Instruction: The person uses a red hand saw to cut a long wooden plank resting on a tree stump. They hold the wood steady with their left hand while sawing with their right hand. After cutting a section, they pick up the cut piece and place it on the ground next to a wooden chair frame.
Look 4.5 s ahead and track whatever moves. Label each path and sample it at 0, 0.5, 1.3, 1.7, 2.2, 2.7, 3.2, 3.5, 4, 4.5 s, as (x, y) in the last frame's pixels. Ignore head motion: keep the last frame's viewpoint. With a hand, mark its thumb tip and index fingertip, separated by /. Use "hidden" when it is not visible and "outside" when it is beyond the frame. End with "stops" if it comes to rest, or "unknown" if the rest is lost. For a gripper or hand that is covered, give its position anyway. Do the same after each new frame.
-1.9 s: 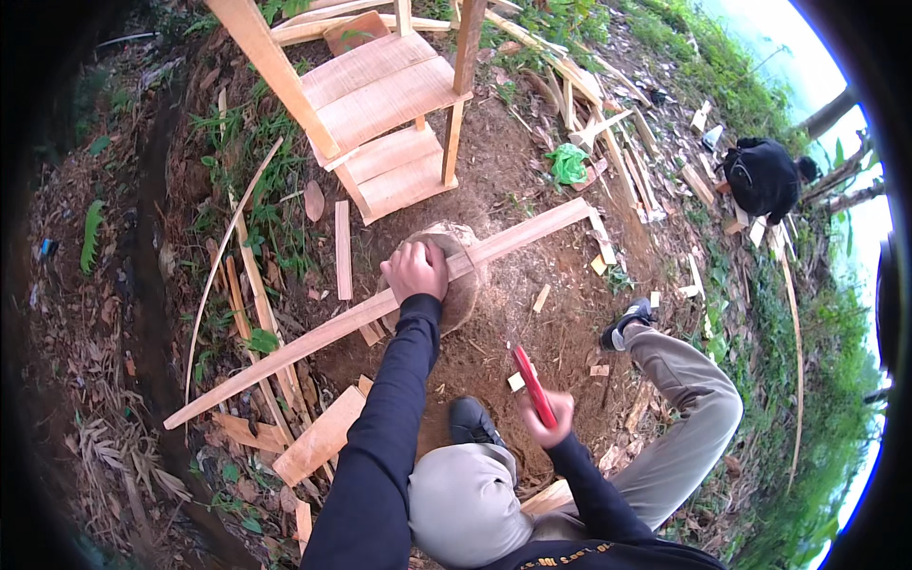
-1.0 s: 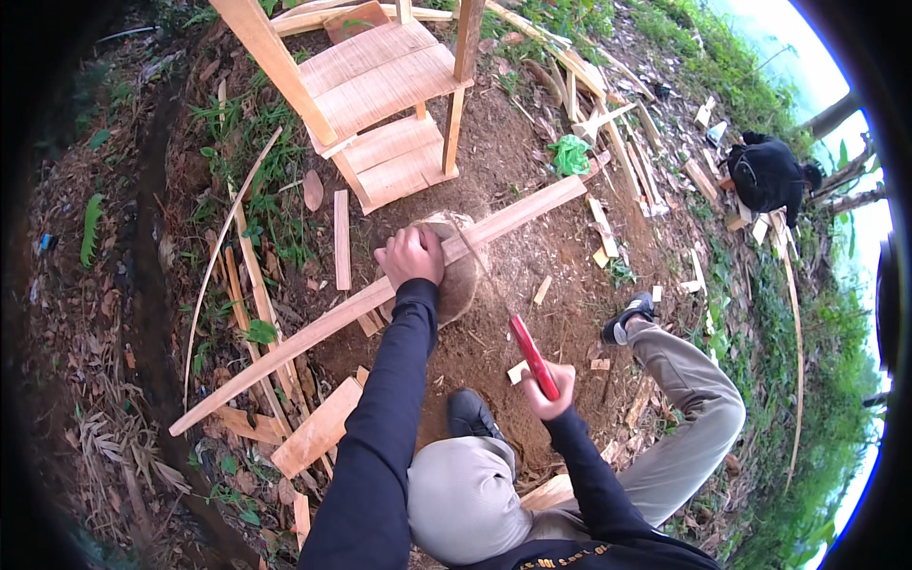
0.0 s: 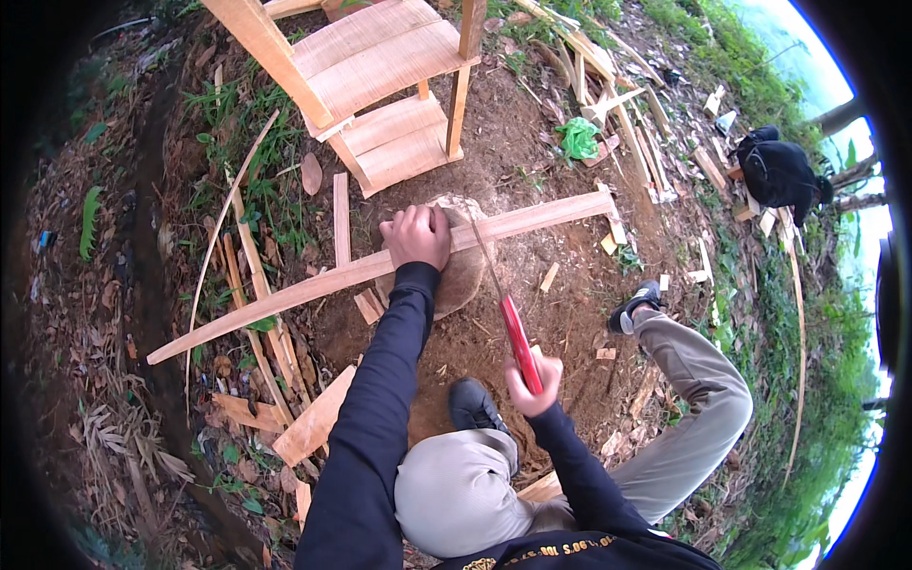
red-handled hand saw: (507, 304) (515, 292) (522, 291) (522, 273) (521, 272) (521, 293) (518, 292) (526, 323) (514, 291) (529, 286)
long narrow wooden plank: (388, 261) (398, 257) (418, 250) (418, 248) (418, 250) (418, 251) (420, 250) (423, 251) (407, 245) (407, 245)
left hand: (437, 209)/(431, 222) (445, 203)/(437, 219) (462, 194)/(451, 215) (461, 194)/(452, 214) (459, 197)/(454, 215) (453, 200)/(447, 212) (453, 199)/(447, 215) (461, 200)/(456, 215) (352, 154)/(313, 148) (355, 129)/(331, 125)
right hand: (510, 367)/(511, 368) (526, 353)/(525, 354) (521, 357)/(526, 361) (522, 344)/(522, 342) (522, 339)/(522, 339) (522, 358)/(524, 361) (518, 358)/(522, 363) (522, 389)/(524, 393) (508, 356)/(510, 362) (522, 349)/(525, 354)

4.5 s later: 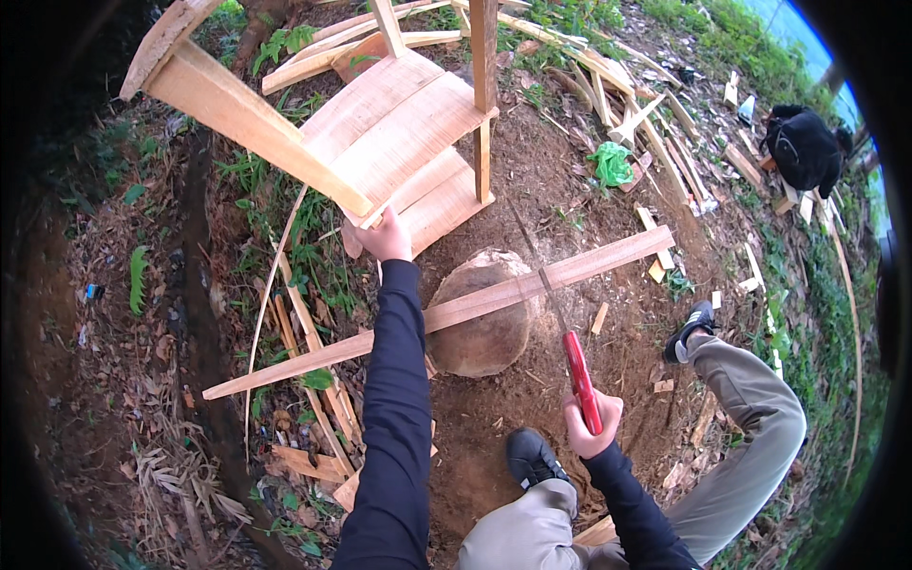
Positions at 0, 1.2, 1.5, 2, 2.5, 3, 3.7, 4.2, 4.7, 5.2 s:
red-handled hand saw: (571, 339) (565, 344) (565, 343) (565, 344) (555, 338) (567, 348) (565, 354) (567, 343) (553, 308) (553, 305)
wooden chair frame with two slatted tiers: (388, 137) (335, 146) stops
left hand: (379, 196)/(356, 193) (349, 204)/(350, 214) (361, 203)/(349, 207) (492, 278)/(485, 283) (502, 258)/(494, 270) stops
right hand: (569, 404)/(572, 409) (565, 409)/(567, 411) (565, 409)/(567, 412) (565, 409)/(566, 415) (557, 404)/(559, 407) (569, 413)/(569, 415) (566, 414)/(568, 419) (572, 407)/(573, 408) (563, 371)/(565, 374) (563, 369)/(565, 372)

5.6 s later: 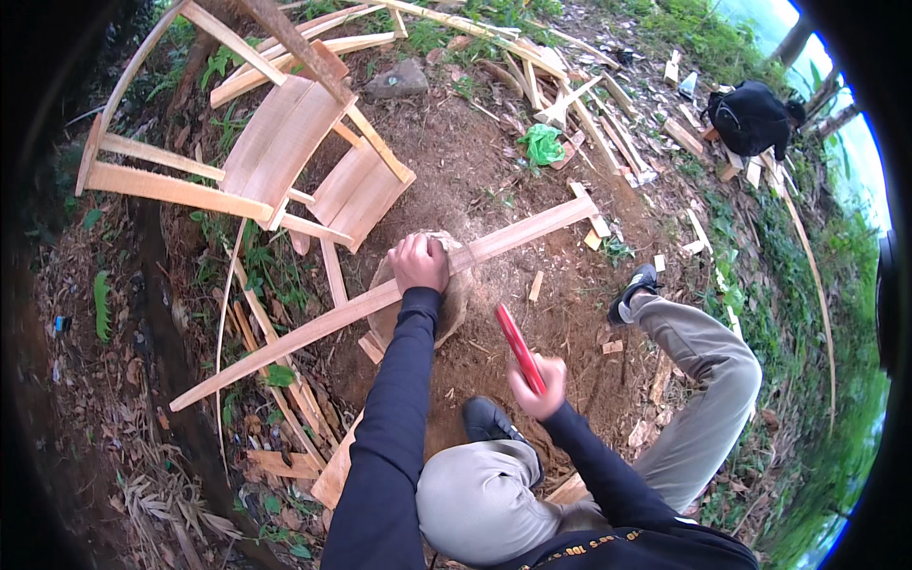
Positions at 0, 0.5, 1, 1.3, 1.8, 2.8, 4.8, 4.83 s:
red-handled hand saw: (502, 311) (525, 379) (533, 384) (483, 285) (522, 383) (535, 388) (532, 375) (521, 356)
right hand: (515, 371)/(517, 376) (533, 434)/(535, 438) (541, 440)/(543, 442) (492, 343)/(499, 345) (520, 440)/(524, 442) (539, 432)/(544, 437) (538, 429)/(536, 430) (530, 409)/(528, 410)

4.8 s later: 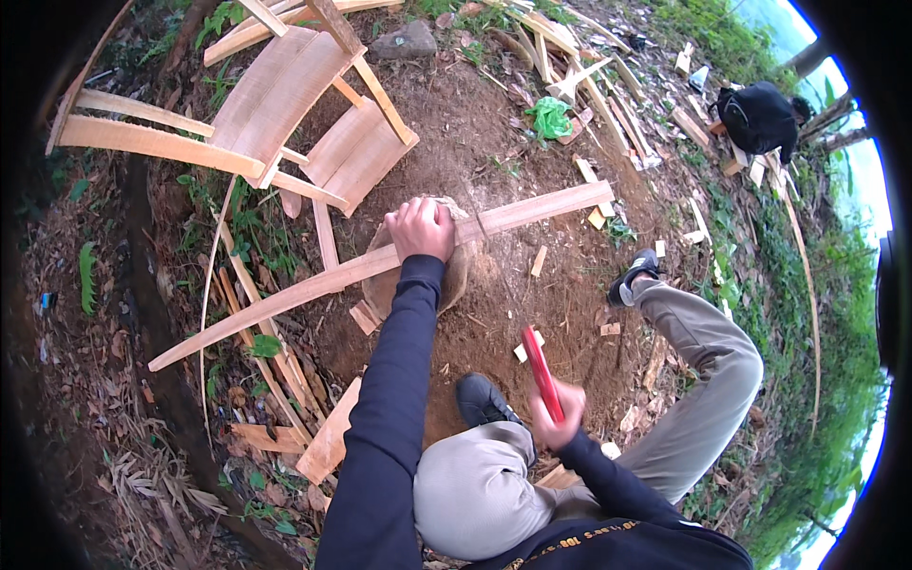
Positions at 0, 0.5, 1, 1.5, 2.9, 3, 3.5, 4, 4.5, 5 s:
red-handled hand saw: (529, 333) (547, 374) (512, 291) (494, 253) (511, 296) (545, 363) (495, 257) (501, 260) (552, 374) (552, 377)
right hand: (535, 390)/(533, 392) (547, 421)/(547, 424) (517, 353)/(515, 354) (513, 318)/(511, 321) (524, 357)/(525, 358) (550, 412)/(550, 414) (512, 327)/(514, 329) (516, 330)/(517, 332) (560, 421)/(560, 424) (557, 425)/(557, 428)

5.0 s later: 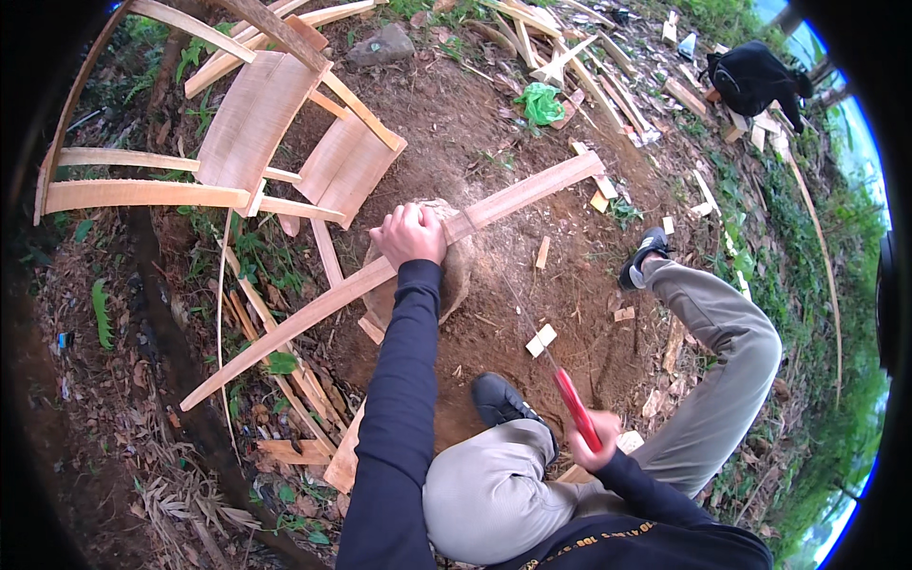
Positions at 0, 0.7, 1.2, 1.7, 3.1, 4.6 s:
red-handled hand saw: (561, 375) (564, 381) (499, 277) (538, 339) (549, 368) (483, 241)
left hand: (420, 207)/(420, 225) (420, 208)/(421, 226) (422, 208)/(421, 225) (401, 207)/(403, 221) (423, 208)/(423, 225) (426, 206)/(424, 221)
right hand: (570, 422)/(570, 426) (572, 425)/(573, 430) (521, 337)/(522, 341) (549, 407)/(551, 408) (557, 416)/(558, 420) (505, 311)/(508, 318)

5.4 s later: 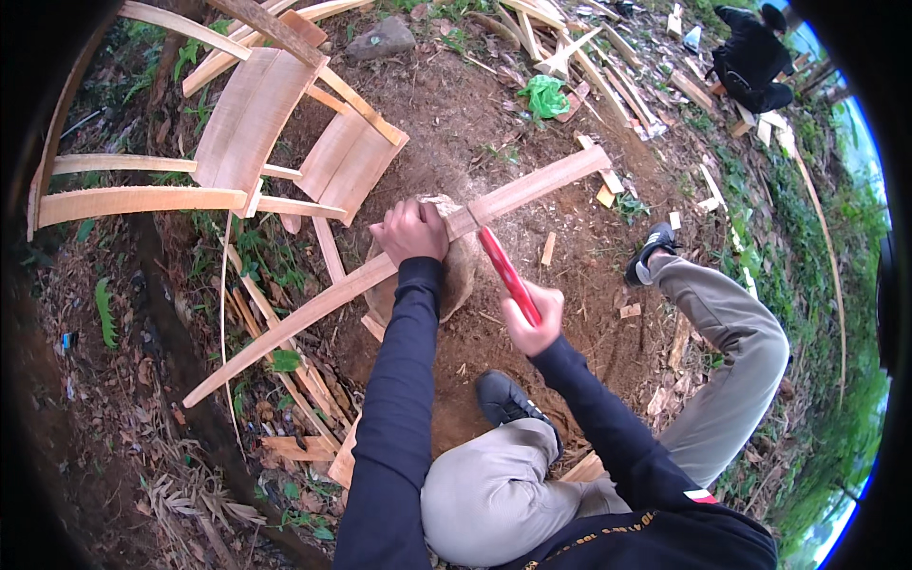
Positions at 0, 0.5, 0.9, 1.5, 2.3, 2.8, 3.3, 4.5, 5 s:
red-handled hand saw: (484, 235) (518, 334) (555, 331) (546, 338) (536, 333) (541, 326) (502, 265) (524, 298) (498, 243)
right hand: (506, 307)/(511, 314) (527, 402)/(528, 404) (582, 395)/(581, 394) (563, 398)/(565, 400) (549, 388)/(547, 390) (550, 383)/(548, 385) (521, 328)/(520, 331) (541, 364)/(541, 363) (526, 314)/(529, 319)

